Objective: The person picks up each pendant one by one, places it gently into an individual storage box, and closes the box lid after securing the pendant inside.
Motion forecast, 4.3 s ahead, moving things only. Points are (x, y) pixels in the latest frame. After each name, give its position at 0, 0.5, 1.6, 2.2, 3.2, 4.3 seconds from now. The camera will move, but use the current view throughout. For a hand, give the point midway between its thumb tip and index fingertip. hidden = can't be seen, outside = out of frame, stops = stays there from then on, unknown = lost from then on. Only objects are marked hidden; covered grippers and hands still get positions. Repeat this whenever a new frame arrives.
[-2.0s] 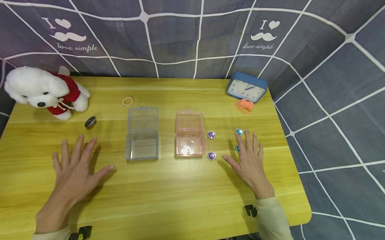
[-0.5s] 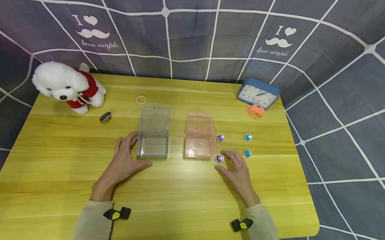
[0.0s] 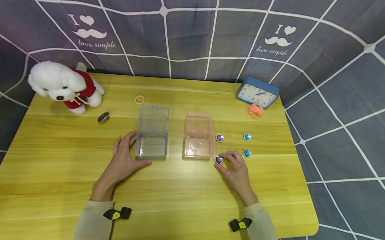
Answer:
purple heart pendant: (219, 160) (220, 160) (221, 160) (222, 144) (187, 133) (143, 138)
right hand: (213, 161) (214, 162) (217, 162) (217, 146) (183, 137) (140, 140)

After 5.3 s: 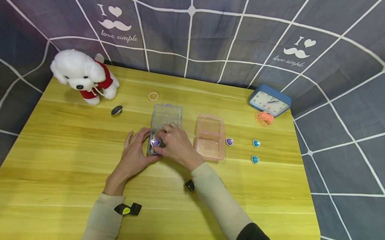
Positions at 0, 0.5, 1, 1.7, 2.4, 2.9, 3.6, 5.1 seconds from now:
purple heart pendant: (229, 142) (229, 142) (229, 142) (229, 142) (229, 142) (231, 141) (231, 141) (214, 128)
right hand: (152, 144) (152, 144) (180, 136) (228, 138) (227, 140) (226, 140) (227, 140) (211, 128)

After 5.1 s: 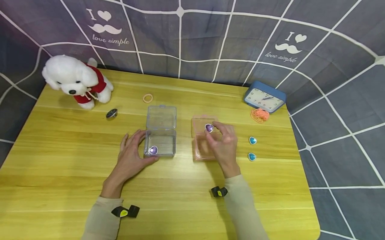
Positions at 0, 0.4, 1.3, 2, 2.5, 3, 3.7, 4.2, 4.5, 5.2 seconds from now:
purple heart pendant: (209, 127) (185, 132) (163, 142) stops
right hand: (205, 128) (181, 132) (158, 142) (158, 143) (181, 138) (221, 142) (251, 153) stops

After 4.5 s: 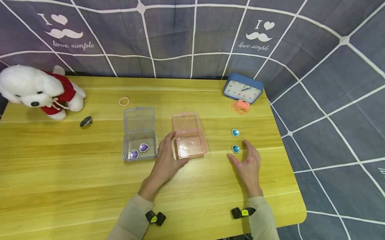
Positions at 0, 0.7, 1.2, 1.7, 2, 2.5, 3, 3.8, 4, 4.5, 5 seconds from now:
blue heart pendant: (236, 149) (235, 149) (236, 148) (235, 147) (235, 147) (227, 142) (212, 137) (186, 139) (184, 139) (183, 140) (182, 143)
right hand: (232, 148) (232, 148) (232, 148) (232, 147) (231, 147) (223, 143) (209, 138) (181, 139) (179, 140) stops

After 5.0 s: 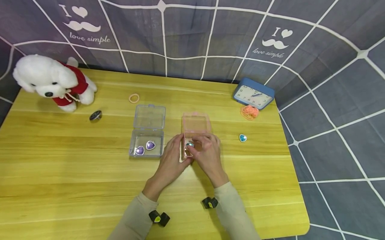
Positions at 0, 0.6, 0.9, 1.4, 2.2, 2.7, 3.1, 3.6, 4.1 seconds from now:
blue heart pendant: (242, 138) (242, 138) (242, 138) (242, 138) (242, 138) (243, 138) (243, 138) (242, 137) (228, 135)
right hand: (186, 143) (208, 136) (225, 134) (240, 134) (239, 136) (240, 136) (240, 136) (238, 136) (224, 135)

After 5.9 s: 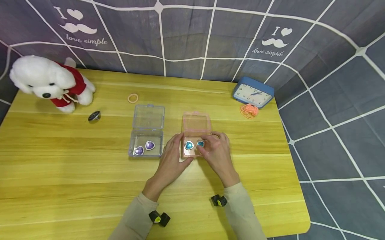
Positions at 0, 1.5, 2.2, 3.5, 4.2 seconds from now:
left hand: (184, 145) (184, 146) (184, 146) (184, 145) (137, 134)
right hand: (195, 143) (213, 117) (203, 138) (198, 139) (166, 108)

